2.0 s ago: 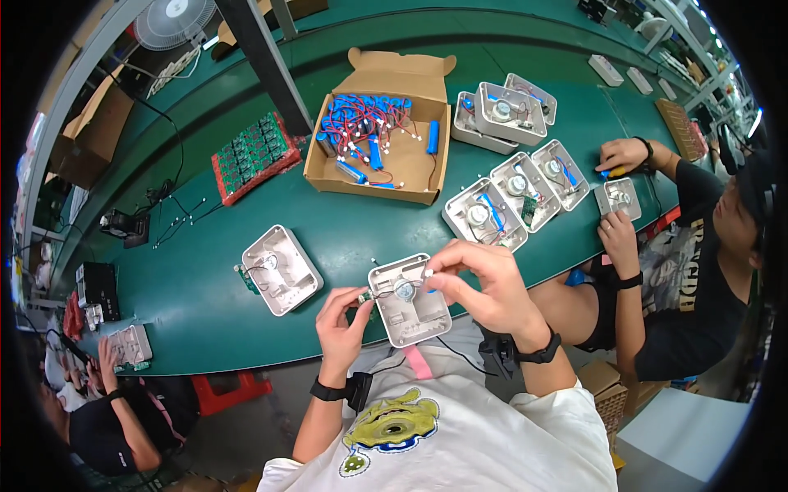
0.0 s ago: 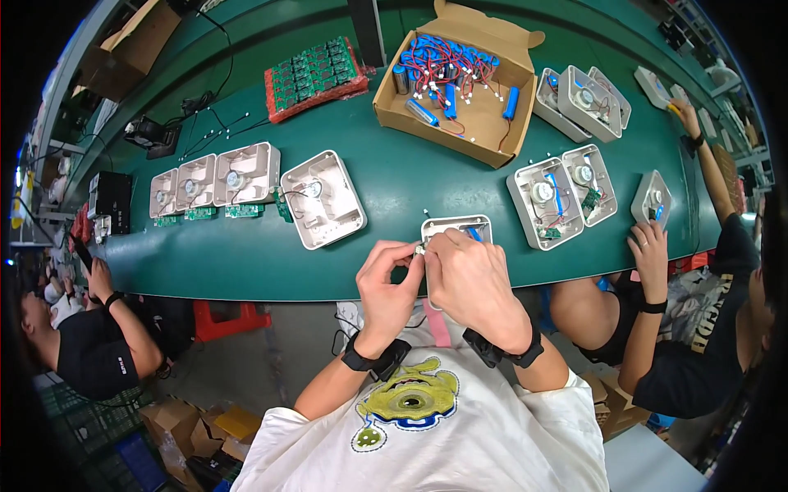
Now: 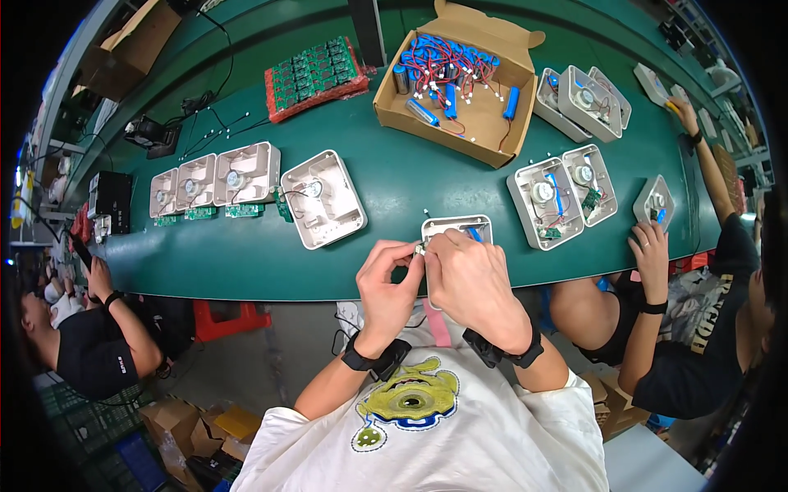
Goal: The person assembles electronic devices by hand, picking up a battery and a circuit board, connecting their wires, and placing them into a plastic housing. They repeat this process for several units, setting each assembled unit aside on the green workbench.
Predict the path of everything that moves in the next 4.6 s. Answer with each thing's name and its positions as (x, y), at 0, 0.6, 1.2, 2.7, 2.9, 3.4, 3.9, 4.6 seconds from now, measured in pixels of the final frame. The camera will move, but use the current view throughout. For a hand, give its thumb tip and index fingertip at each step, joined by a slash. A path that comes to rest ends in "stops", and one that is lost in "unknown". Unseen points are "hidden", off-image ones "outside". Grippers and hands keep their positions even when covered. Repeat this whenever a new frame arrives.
white plastic housing with speaker: (457, 241) (457, 241) (457, 241) (477, 255) (494, 248) (551, 209) (592, 197) (592, 197)
white plastic housing with speaker: (323, 199) (323, 199) (323, 199) (323, 199) (323, 199) (323, 199) (348, 206) (456, 245)
blue battery with wires: (473, 234) (473, 234) (473, 234) (481, 249) (493, 239) (545, 204) (582, 195) (582, 195)
small green circuit board: (419, 250) (425, 254) (420, 248) (453, 291) hidden hidden hidden (579, 213)
small green circuit board: (283, 205) (283, 205) (283, 205) (283, 205) (283, 205) (283, 205) (303, 200) (410, 213)
left hand: (419, 256)/(416, 244) (422, 260)/(422, 246) (417, 256)/(422, 238) (447, 287)/(448, 272) (444, 287)/(448, 267) (280, 231)/(259, 212) (331, 237)/(317, 215) (402, 226)/(401, 191)
right hand: (435, 254)/(439, 258) (436, 259)/(440, 261) (489, 231)/(494, 213) (437, 302)/(479, 246) (454, 291)/(483, 241) (507, 235)/(542, 202) (528, 224)/(555, 189) (460, 239)/(451, 232)

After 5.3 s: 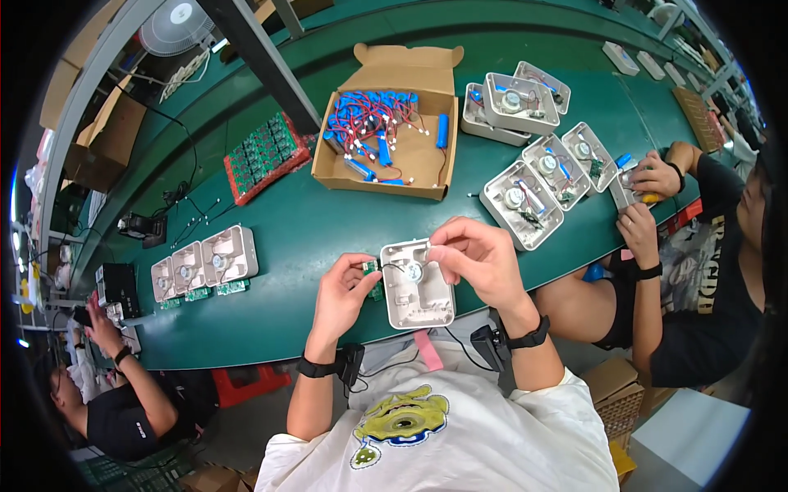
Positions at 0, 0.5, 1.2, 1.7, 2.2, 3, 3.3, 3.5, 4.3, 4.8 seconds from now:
blue battery with wires: (442, 130) (442, 130) (442, 130) (442, 130) hidden hidden hidden hidden (437, 248) hidden
small green circuit board: (371, 268) (378, 273) (388, 277) (382, 276) stops
left hand: (377, 277)/(373, 262) (386, 280)/(380, 265) stops
right hand: (431, 254)/(429, 249) (405, 288)/(408, 284) (408, 276)/(407, 274) (405, 274)/(403, 270) (432, 155)/(429, 150) (452, 172)/(447, 176) (456, 178)/(446, 173) (440, 168)/(438, 162) (425, 240)/(421, 234) (402, 274)/(403, 268)

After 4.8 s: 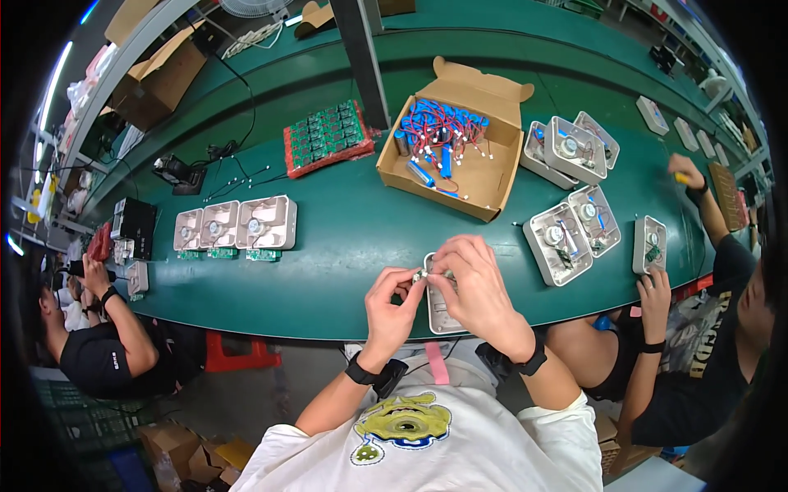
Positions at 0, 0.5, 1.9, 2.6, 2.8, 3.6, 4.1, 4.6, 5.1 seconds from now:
white plastic housing with speaker: (448, 293) (448, 293) (448, 293) (448, 293) (453, 290) (510, 263) (546, 243) stops
white plastic housing with speaker: (266, 223) (266, 223) (266, 223) (266, 223) (266, 223) (266, 223) (266, 223) (357, 248) (440, 307)
white plastic housing with speaker: (220, 224) (220, 224) (220, 224) (220, 224) (220, 224) (220, 224) (220, 224) (291, 236) (378, 260)
white plastic housing with speaker: (188, 230) (188, 230) (188, 230) (188, 230) (188, 230) (188, 230) (188, 230) (241, 227) (314, 224)
blue battery with wires: hidden hidden (468, 284) (468, 263) (460, 265) (522, 246) (550, 226) stops
small green circuit board: (417, 277) (423, 278) (426, 286) (550, 260) stops
small green circuit board: (262, 255) (262, 255) (262, 255) (262, 255) (262, 255) (262, 255) (262, 255) (346, 285) (415, 336)
small green circuit board: (222, 252) (222, 252) (222, 252) (222, 252) (222, 252) (222, 252) (222, 252) (287, 269) (359, 292)
small green circuit board: (188, 255) (188, 255) (188, 255) (188, 255) (188, 255) (188, 255) (221, 256) (260, 258) (305, 259)
left hand: (419, 286)/(418, 271) (422, 286)/(423, 269) (430, 296)/(430, 280) (427, 285)/(422, 278) (428, 294)/(423, 288) (352, 305)/(357, 293) (200, 240)/(181, 231) (268, 247)/(250, 227) (319, 255)/(304, 233)
right hand: (438, 280)/(441, 275) (438, 286)/(440, 283) (460, 329)/(472, 306) (470, 276)/(472, 268) (467, 287)/(471, 265) (501, 297)/(526, 274) (503, 286)/(526, 254) (408, 308)/(408, 269) (458, 322)/(482, 274)

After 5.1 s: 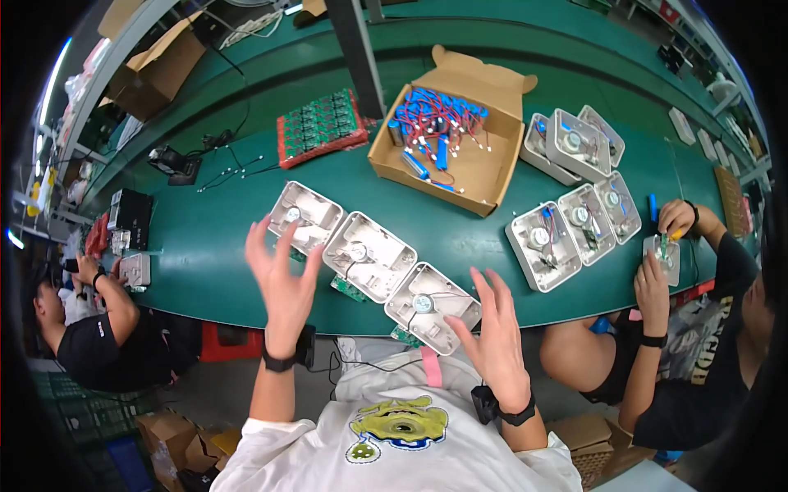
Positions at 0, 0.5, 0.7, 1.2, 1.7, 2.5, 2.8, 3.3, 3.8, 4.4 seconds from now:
white plastic housing with speaker: (432, 307) (451, 300) (477, 291) stops
blue battery with wires: (442, 153) (442, 153) (442, 153) (442, 153) (442, 153) (442, 153) (442, 153) (442, 153) (442, 153) (467, 187)
small green circuit board: (405, 336) (415, 320) (413, 302) (417, 293) (426, 285) (437, 286) (440, 289) (439, 289) (429, 288) (431, 292)
small green circuit board: (348, 289) (377, 283) stops
left hand: (310, 249)/(295, 226) (417, 327)/(411, 315) (416, 311)/(412, 301) (413, 304)/(412, 292) (424, 297)/(421, 283) (433, 297)/(435, 279) (434, 300)/(434, 282) stops
right hand: (451, 321)/(477, 273) (482, 302)/(489, 287) (506, 281)/(517, 272) (496, 280)/(497, 261) (477, 308)/(478, 291) (456, 290)/(461, 278) (453, 291)/(460, 279) (456, 290)/(460, 283) (478, 194)/(470, 186) (476, 151)/(475, 152)

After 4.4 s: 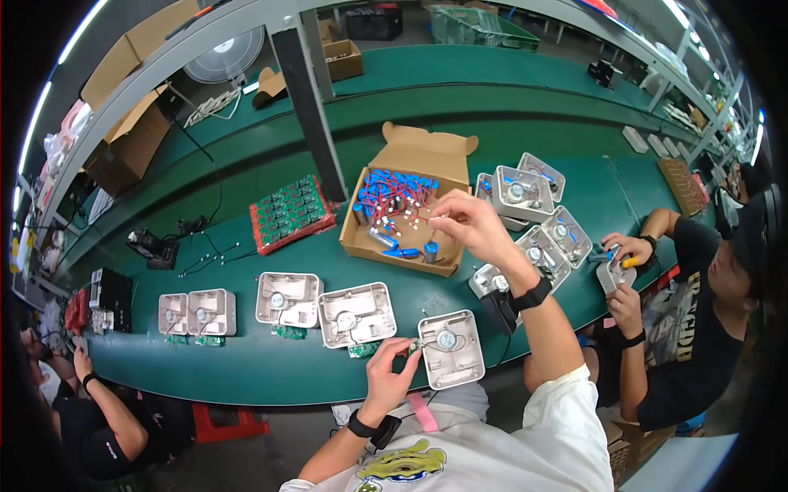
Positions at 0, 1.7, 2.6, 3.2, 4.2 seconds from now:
white plastic housing with speaker: (451, 349) (451, 349) (451, 349) (451, 349) (495, 299)
blue battery with wires: (430, 252) (456, 323) (456, 323) (452, 319) (492, 283)
small green circuit board: (414, 347) (414, 345) (417, 348) (415, 338) (486, 330)
left hand: (418, 354)/(413, 342) (414, 352)/(412, 338) (416, 353)/(416, 340) (417, 345)/(417, 332) (312, 346)/(301, 330)
right hand: (433, 220)/(432, 220) (429, 347)/(431, 348) (432, 349)/(434, 349) (440, 346)/(447, 332) (480, 327)/(495, 294)

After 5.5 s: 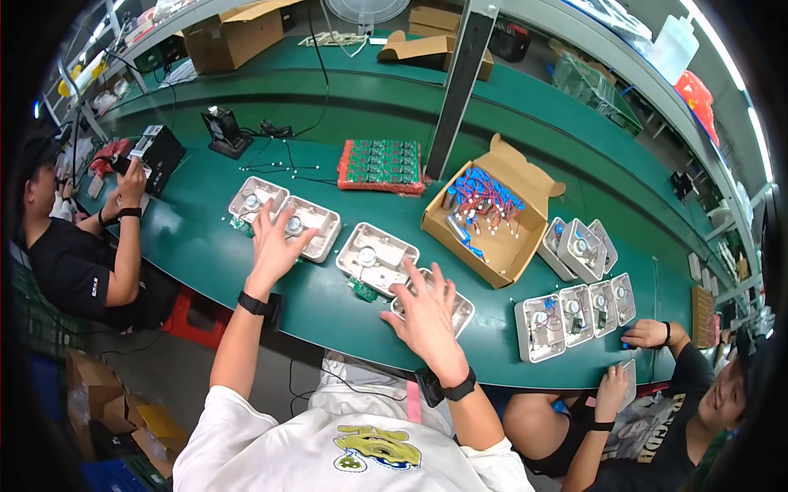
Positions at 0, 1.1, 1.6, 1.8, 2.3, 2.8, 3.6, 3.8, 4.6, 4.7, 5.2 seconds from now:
white plastic housing with speaker: (436, 305) (455, 328) (474, 344) stops
white plastic housing with speaker: (308, 229) (335, 237) stops
white plastic housing with speaker: (257, 202) (288, 206) stops
small green circuit board: hidden (424, 338) (443, 325) (451, 328) stops
small green circuit board: (241, 226) (269, 231) stops
left hand: (313, 234)/(290, 210) (427, 350)/(421, 338) (438, 337)/(439, 327) (443, 337)/(446, 326) (444, 338)/(449, 325) (447, 341)/(451, 329) (444, 338)/(450, 326) stops
right hand: (386, 319)/(393, 288) (468, 327)/(466, 314) (502, 327)/(493, 321) (500, 330)/(492, 326) (465, 338)/(467, 335) (463, 337)/(467, 336) (462, 339)/(465, 336) (459, 339)/(462, 337) (457, 339)/(461, 338) (457, 339)/(461, 338) (461, 336)/(465, 332)

